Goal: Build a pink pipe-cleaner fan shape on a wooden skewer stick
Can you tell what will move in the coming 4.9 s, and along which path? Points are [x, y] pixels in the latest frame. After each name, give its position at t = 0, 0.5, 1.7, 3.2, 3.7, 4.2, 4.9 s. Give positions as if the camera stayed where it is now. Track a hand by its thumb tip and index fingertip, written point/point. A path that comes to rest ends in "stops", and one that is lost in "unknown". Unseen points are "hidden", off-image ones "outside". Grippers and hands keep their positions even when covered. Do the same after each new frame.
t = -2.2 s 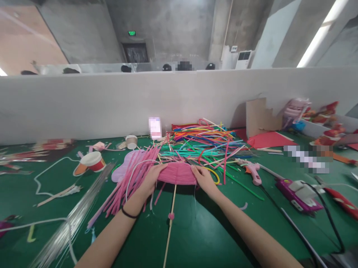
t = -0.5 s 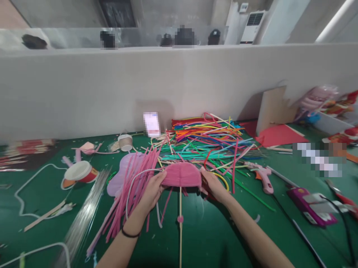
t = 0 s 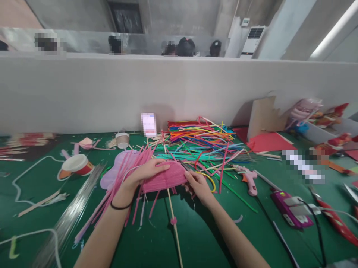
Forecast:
pink pipe-cleaner fan on wooden skewer: [165, 177] [176, 180] [183, 172] stops
single pink pipe cleaner: hidden hidden hidden hidden [192, 184] [205, 176] [212, 180]
left hand: [170, 167]/[170, 166] [181, 166]/[182, 169] [139, 177]/[138, 174] [112, 215]/[104, 225] [170, 193]/[168, 201] [155, 180]/[153, 189] [173, 192]/[176, 190]
right hand: [186, 173]/[184, 183] [195, 176]/[195, 184] [199, 174]/[197, 182] [192, 185]/[188, 185] [206, 177]/[199, 180] [223, 173]/[218, 176] [222, 176]/[217, 181]

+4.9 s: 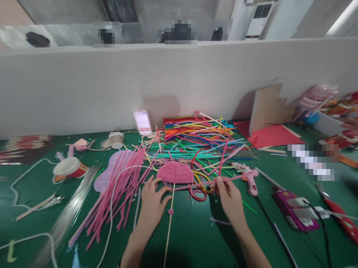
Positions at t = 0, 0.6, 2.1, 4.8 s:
pink pipe-cleaner fan on wooden skewer: [175, 173] [175, 173] [172, 183] [168, 187]
single pink pipe cleaner: [208, 182] [195, 187] [168, 204] [165, 197]
left hand: [168, 194]/[170, 192] [162, 192]/[163, 193] [146, 190]/[148, 190] [159, 198]/[162, 191]
right hand: [218, 178]/[214, 182] [201, 186]/[199, 186] [182, 209]/[180, 210] [171, 205]/[163, 202]

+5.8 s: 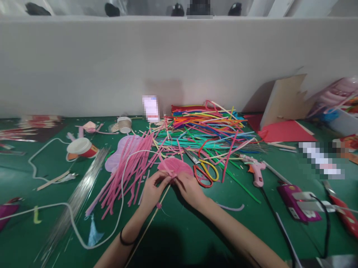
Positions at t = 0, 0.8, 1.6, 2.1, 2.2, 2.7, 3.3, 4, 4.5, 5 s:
pink pipe-cleaner fan on wooden skewer: [175, 168] [173, 169] [173, 172] [171, 170] [171, 168] [168, 167] [164, 158] [168, 174] [164, 170] [164, 172]
single pink pipe cleaner: [171, 175] [168, 175] [161, 177] [161, 175] [162, 174] [163, 182] [157, 174] [187, 187] [182, 174] [176, 175]
left hand: [170, 178]/[170, 179] [165, 176]/[165, 174] [152, 175]/[149, 180] [155, 173]/[154, 165] [158, 175]/[154, 162] [159, 171]/[160, 163] [159, 177]/[159, 162] [153, 162]/[165, 170] [165, 165]/[164, 161] [166, 169]/[163, 176]
right hand: [175, 180]/[171, 181] [180, 174]/[178, 174] [196, 183]/[197, 186] [189, 180]/[194, 169] [188, 180]/[196, 168] [190, 175]/[191, 169] [189, 158]/[188, 157] [178, 153]/[180, 153] [169, 153]/[167, 154] [169, 142]/[170, 150]

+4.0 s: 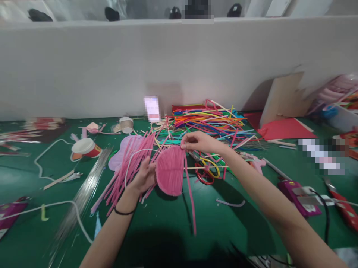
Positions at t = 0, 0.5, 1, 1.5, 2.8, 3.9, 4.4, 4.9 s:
pink pipe-cleaner fan on wooden skewer: [170, 170] [166, 167] [166, 169] [157, 162] [160, 164] [178, 220] [179, 223] [180, 237]
single pink pipe cleaner: [189, 182] [183, 170] [178, 171] [174, 158] [176, 158] [178, 202] [184, 206] [187, 218]
left hand: [155, 159]/[167, 168] [167, 162]/[165, 159] [168, 166]/[165, 173] [155, 160]/[151, 156] [156, 160]/[152, 155] [159, 194]/[165, 182] [156, 203]/[157, 205] [151, 222]/[155, 225]
right hand: [180, 150]/[182, 150] [170, 150]/[169, 151] [171, 139]/[172, 147] [188, 168]/[190, 162] [194, 163]/[193, 166] [183, 201]/[181, 201] [201, 207]/[201, 207] [204, 215]/[207, 221]

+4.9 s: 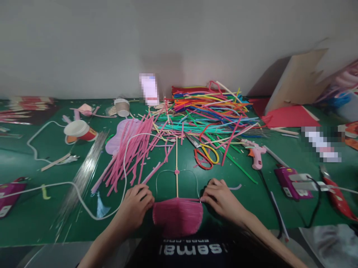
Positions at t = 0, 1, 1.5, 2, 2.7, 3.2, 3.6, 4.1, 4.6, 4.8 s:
pink pipe-cleaner fan on wooden skewer: [177, 215] [169, 199] [169, 163] [170, 148] [158, 148] [165, 153] [155, 143] [158, 161] [168, 167] [163, 172]
single pink pipe cleaner: [185, 199] [167, 187] [165, 155] [173, 134] [168, 140] [178, 153] [158, 136] [165, 183] [173, 187] [164, 192]
left hand: [150, 202]/[154, 204] [155, 188]/[152, 194] [156, 156]/[156, 154] [173, 149]/[173, 145] [162, 155]/[167, 145] [168, 159]/[177, 156] [159, 148]/[161, 142] [168, 147]/[174, 140] [178, 156]/[183, 151] [176, 160]/[180, 155]
right hand: [201, 197]/[203, 202] [172, 182]/[173, 182] [174, 154]/[172, 147] [183, 136]/[185, 132] [191, 134]/[186, 131] [178, 146]/[175, 143] [192, 138]/[186, 133] [200, 145]/[199, 133] [182, 161]/[187, 135] [182, 162]/[181, 142]

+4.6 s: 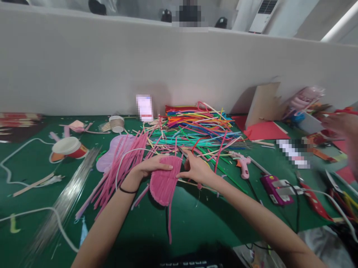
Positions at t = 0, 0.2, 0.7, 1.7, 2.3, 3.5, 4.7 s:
pink pipe-cleaner fan on wooden skewer: [166, 180] [161, 185] [162, 182] [173, 196] [173, 196] [168, 196] [166, 195]
single pink pipe cleaner: [171, 201] [162, 208] [157, 219] [169, 221] [169, 221] [163, 228] [163, 227]
left hand: [174, 169]/[178, 164] [172, 174]/[175, 169] [174, 197]/[175, 176] [161, 180]/[165, 173] [153, 203]/[152, 199] [180, 205]/[183, 182] [173, 201]/[181, 184]
right hand: [178, 175]/[181, 149] [177, 176]/[176, 156] [177, 172]/[180, 174] [196, 185]/[193, 187] [196, 179]/[188, 179] [191, 187]/[185, 184] [183, 177]/[178, 174]

